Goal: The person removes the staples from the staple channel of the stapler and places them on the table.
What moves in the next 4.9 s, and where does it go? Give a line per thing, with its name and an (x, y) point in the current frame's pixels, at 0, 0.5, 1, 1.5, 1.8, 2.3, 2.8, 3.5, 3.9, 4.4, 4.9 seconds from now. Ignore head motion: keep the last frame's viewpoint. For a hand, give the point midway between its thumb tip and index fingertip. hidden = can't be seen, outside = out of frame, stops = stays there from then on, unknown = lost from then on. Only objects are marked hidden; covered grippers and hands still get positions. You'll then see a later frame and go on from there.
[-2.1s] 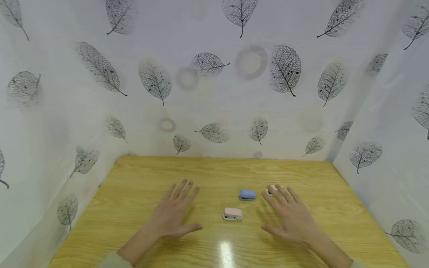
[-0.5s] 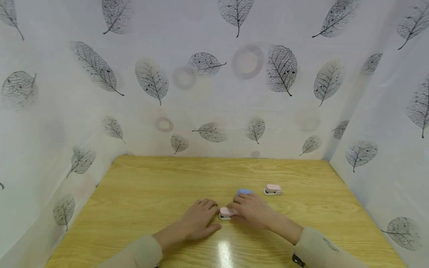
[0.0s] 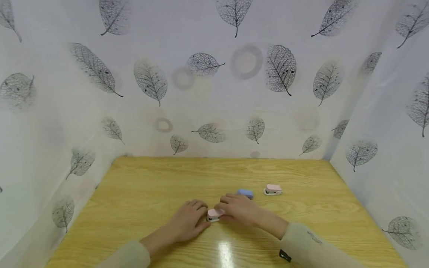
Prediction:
small pink stapler: (215, 215) (202, 212) (194, 210) (195, 209) (195, 209) (195, 209) (195, 209) (195, 208) stops
left hand: (209, 218) (199, 216) (191, 215) stops
right hand: (217, 215) (205, 212) (197, 208) (195, 208) (195, 209) (193, 210) (193, 210) (193, 209) (195, 206) (198, 202) (200, 198)

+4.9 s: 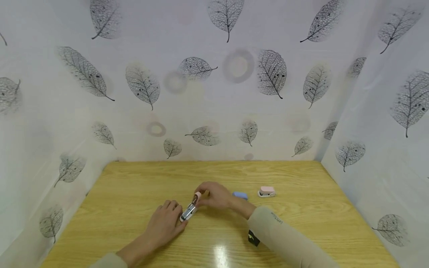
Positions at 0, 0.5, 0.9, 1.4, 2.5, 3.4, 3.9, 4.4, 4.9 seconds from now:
right hand: (194, 201) (194, 199) (195, 199) (198, 195) (190, 208) (186, 212) (187, 213) (194, 211) (195, 226)

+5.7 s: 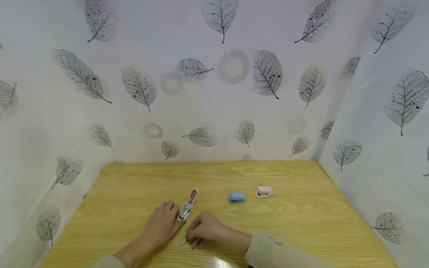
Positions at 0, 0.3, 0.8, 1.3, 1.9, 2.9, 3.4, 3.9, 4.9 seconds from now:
small blue stapler: (237, 197) (237, 197) (237, 197) (236, 197) (235, 198) (233, 200) (230, 205) (223, 212) (220, 214)
left hand: (181, 218) (181, 218) (181, 218) (181, 218) (181, 218) (180, 216) (199, 219) (212, 222) (214, 220)
right hand: (185, 238) (191, 230) (204, 222) (221, 209) (233, 196) (234, 201) (229, 205) (222, 213) (219, 215)

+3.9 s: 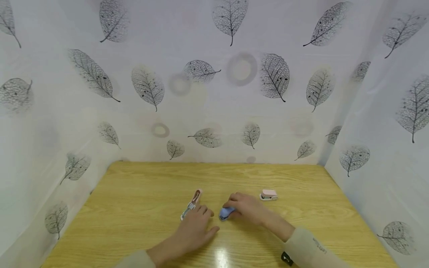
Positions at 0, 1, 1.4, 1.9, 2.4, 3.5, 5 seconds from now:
right hand: (226, 214) (223, 216) (223, 216) (223, 214) (225, 208) (233, 202) (233, 199)

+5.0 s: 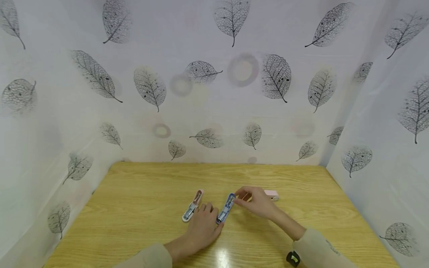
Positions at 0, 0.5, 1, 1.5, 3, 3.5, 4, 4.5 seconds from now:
right hand: (234, 199) (229, 206) (224, 214) (222, 216) (231, 224) (230, 232) (231, 230) (248, 216)

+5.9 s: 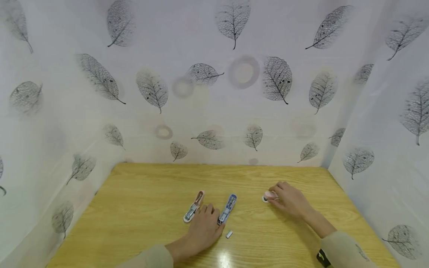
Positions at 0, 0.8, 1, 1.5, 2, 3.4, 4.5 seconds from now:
small pink stapler: (270, 197) (270, 201) (270, 205) (267, 214) (261, 218) (260, 218) (262, 214)
left hand: (221, 223) (222, 223) (230, 223) (248, 231) (252, 233) (255, 225) (255, 225)
right hand: (269, 197) (271, 201) (271, 205) (267, 214) (261, 218) (259, 219) (264, 208)

